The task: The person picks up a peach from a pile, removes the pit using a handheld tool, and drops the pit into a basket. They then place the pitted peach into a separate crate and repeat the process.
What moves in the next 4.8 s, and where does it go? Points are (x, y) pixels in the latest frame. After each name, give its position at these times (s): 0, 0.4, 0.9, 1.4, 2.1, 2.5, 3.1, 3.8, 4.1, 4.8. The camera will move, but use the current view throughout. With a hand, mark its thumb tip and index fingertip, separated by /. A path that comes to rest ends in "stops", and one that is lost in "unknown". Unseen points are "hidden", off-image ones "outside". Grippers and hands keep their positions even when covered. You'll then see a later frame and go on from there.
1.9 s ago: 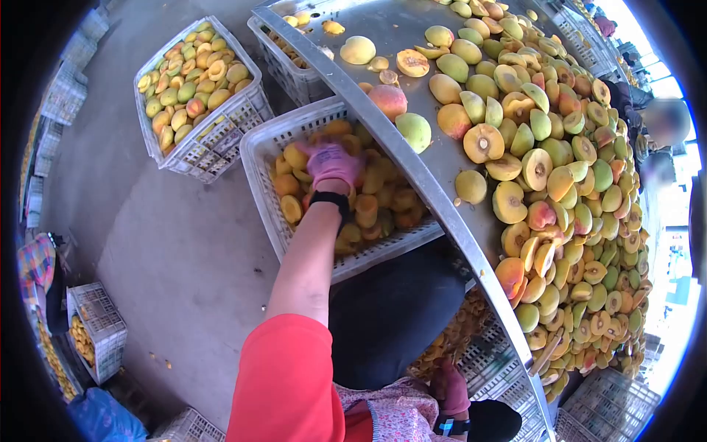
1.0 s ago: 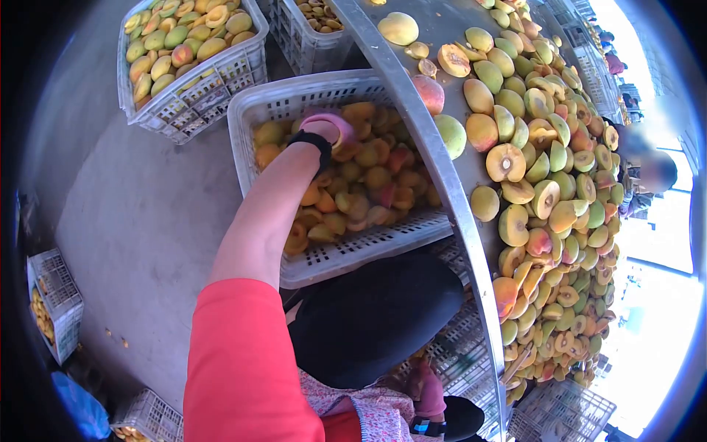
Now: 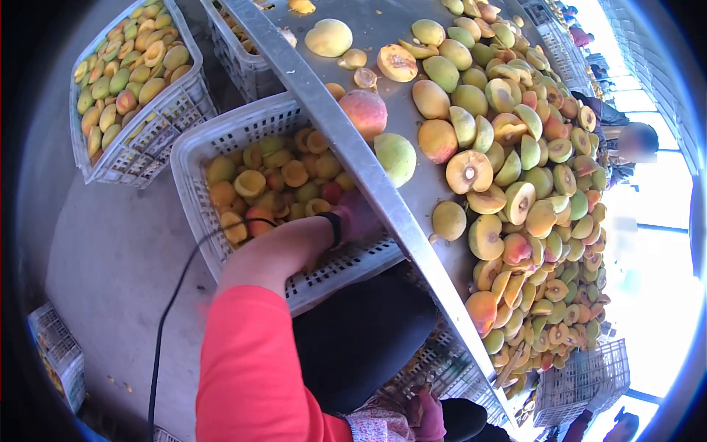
pitting tool with wooden handle: hidden hidden (440, 394) (504, 418) (590, 338) (576, 339) (530, 387) (498, 419) (470, 441) (468, 428)
yellow-green peach half: hidden hidden hidden hidden hidden hidden hidden (513, 336) (511, 406) (468, 439)
left hand: (377, 219)/(380, 210) (342, 204)/(344, 195) (341, 228)/(337, 211) (494, 325)/(489, 279) (601, 293)/(600, 269) (595, 316)/(590, 294) (509, 338)/(545, 307) (502, 346)/(523, 332) (534, 399)/(525, 397) (466, 436)/(479, 435)
right hand: (425, 391)/(416, 392) (419, 400)/(413, 400) (432, 397)/(428, 397) (498, 418)/(497, 409) (587, 337)/(596, 331) (568, 344)/(583, 333) (526, 390)/(539, 381) (494, 417)/(513, 413) outside/(476, 435) (461, 436)/(458, 423)

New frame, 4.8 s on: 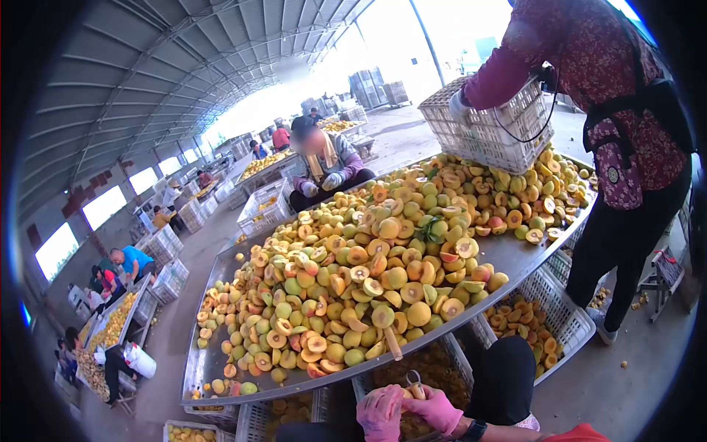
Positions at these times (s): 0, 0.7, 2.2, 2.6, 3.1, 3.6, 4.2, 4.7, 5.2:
pitting tool with wooden handle: (415, 387) (419, 360) (418, 370) (409, 391) (402, 397) (401, 400) (400, 405) (404, 412) (420, 405)
yellow-green peach half: (404, 396) (400, 369) (394, 383) (395, 386) (390, 388) (388, 386) (391, 390) (383, 390) (248, 403)
left hand: (399, 397)/(397, 388) (382, 372)/(378, 367) (378, 375)/(390, 370) (380, 376)/(391, 370) (368, 379)/(388, 378) (368, 378)/(387, 378) (373, 374)/(395, 387) (357, 379)/(382, 378) (251, 396)/(243, 389)
right hand: (402, 400)/(402, 396) (405, 370)/(406, 362) (414, 379)/(420, 372) (406, 399)/(414, 392) (401, 409)/(406, 399) (399, 411)/(404, 402) (396, 416)/(399, 421) (408, 426)/(405, 429) (420, 416)/(415, 395)

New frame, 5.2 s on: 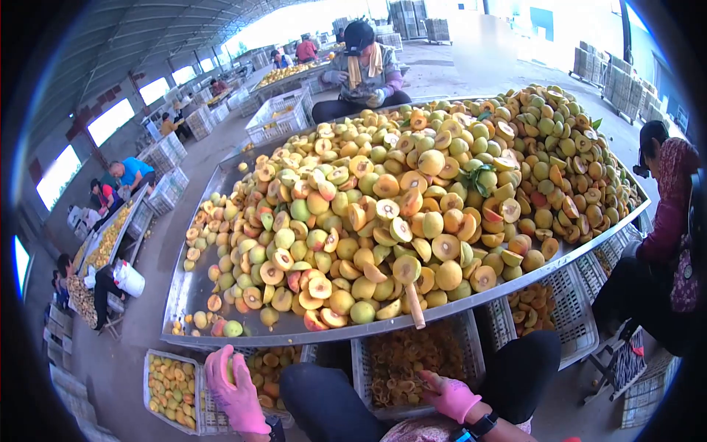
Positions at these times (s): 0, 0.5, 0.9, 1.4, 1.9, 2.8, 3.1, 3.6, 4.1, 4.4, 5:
pitting tool with wooden handle: (425, 382) (431, 386) (424, 389) (439, 371) (420, 376) (423, 379) (426, 392) (424, 387) (423, 392) (425, 392) (421, 383)
yellow peach half: hidden hidden (317, 293) (364, 332) (414, 367) (421, 371) (415, 363) (230, 357) hidden hidden hidden
left hand: (235, 361)/(225, 350) (326, 295)/(320, 270) (322, 292)/(312, 277) (398, 347)/(422, 349) (397, 349)/(415, 349) (404, 355)/(421, 363) (389, 349)/(416, 350) (239, 342)/(231, 332) (317, 288)/(310, 272) (313, 284)/(311, 270) (366, 346)/(390, 349)
right hand: (423, 395)/(422, 369) (425, 393)/(426, 378) (424, 398)/(428, 391) (435, 374)/(436, 369) (418, 385)/(425, 379) (429, 383)/(423, 401) (438, 395)/(426, 412) (421, 400)/(426, 373) (419, 402)/(421, 388) (420, 403)/(424, 396) (419, 395)/(425, 385)

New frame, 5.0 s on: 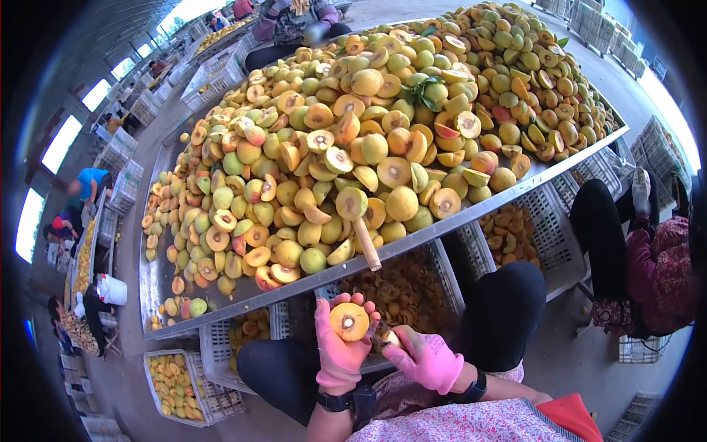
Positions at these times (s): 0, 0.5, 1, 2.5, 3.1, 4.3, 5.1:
pitting tool with wooden handle: (387, 336) (388, 329) (389, 329) (382, 338) (385, 334) (397, 340) (403, 329)
yellow peach half: (349, 322) (381, 318) (388, 316) (378, 324) (388, 321) (371, 316) hidden
left hand: (317, 301)/(343, 300) (358, 307)/(373, 300) (369, 303)/(383, 300) (356, 309)/(380, 309) (371, 295)/(392, 314) (332, 297)/(373, 296) (335, 212)/(309, 194)
right hand: (386, 350)/(393, 337) (384, 345)/(395, 336) (388, 343)/(397, 336) (381, 346)/(383, 351) (386, 341)/(393, 361) (405, 352)/(402, 366) (401, 344)/(394, 354)

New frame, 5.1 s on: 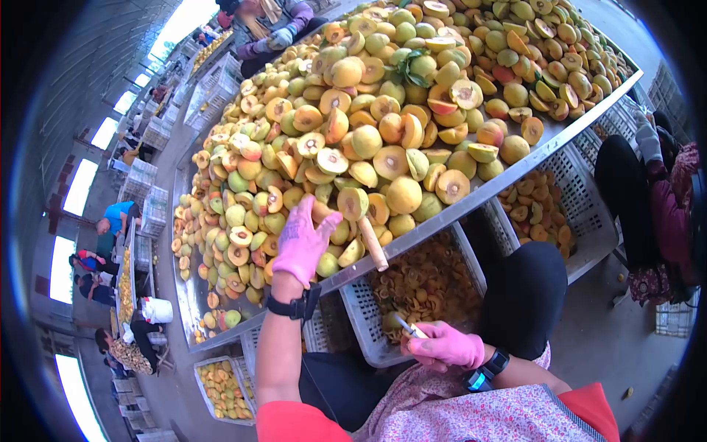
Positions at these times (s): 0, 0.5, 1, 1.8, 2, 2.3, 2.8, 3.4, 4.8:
pitting tool with wooden handle: (412, 329) (427, 293) (382, 338) (392, 328) (391, 324) (392, 328) (395, 328) (395, 335) (429, 284)
yellow peach half: (321, 212) (319, 291) (363, 329) (377, 319) (381, 316) (381, 321) (383, 320) (390, 325) hidden
left hand: (334, 217)/(309, 201) (293, 289)/(325, 266) (338, 326)/(358, 307) (350, 316)/(375, 301) (348, 315)/(378, 301) (352, 319)/(380, 305) (355, 325)/(377, 300) (357, 312)/(390, 316) (377, 319)/(371, 314)
right hand: (408, 346)/(406, 353) (430, 301)/(421, 308) (381, 351)/(394, 340) (391, 340)/(399, 337) (390, 340)/(403, 332) (391, 343)/(408, 334) (394, 343)/(407, 337) (399, 341)/(406, 361) (428, 287)/(419, 301)

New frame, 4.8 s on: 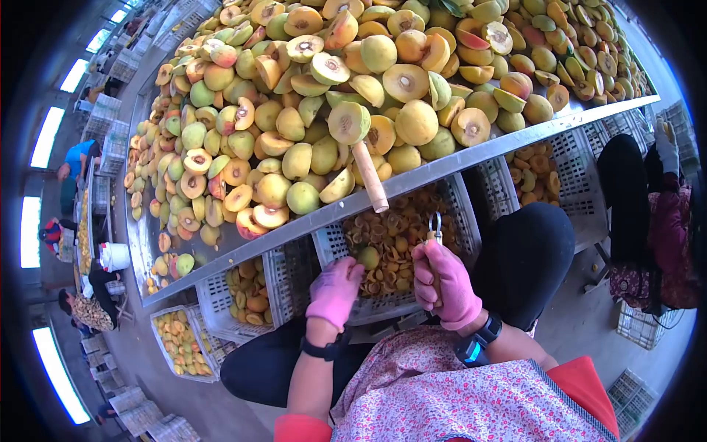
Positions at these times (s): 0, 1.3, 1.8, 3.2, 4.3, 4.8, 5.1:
pitting tool with wooden handle: (435, 236) (426, 246) (398, 270) (397, 293) (394, 293) (366, 294) (368, 301)
yellow peach half: hidden (271, 141) (302, 237) (384, 288) (382, 287) (351, 283) (361, 291)
left hand: (356, 271)/(348, 264) (288, 147)/(265, 129) (267, 243)/(304, 204) (350, 256)/(395, 266) (347, 253)/(392, 265) (320, 278)/(350, 261) (320, 259)/(373, 270)
right hand: (434, 240)/(419, 257) (416, 257)/(409, 269) (398, 281)/(398, 292) (395, 311)/(413, 297) (392, 310)/(407, 296) (365, 304)/(370, 314) (369, 308)/(380, 328)

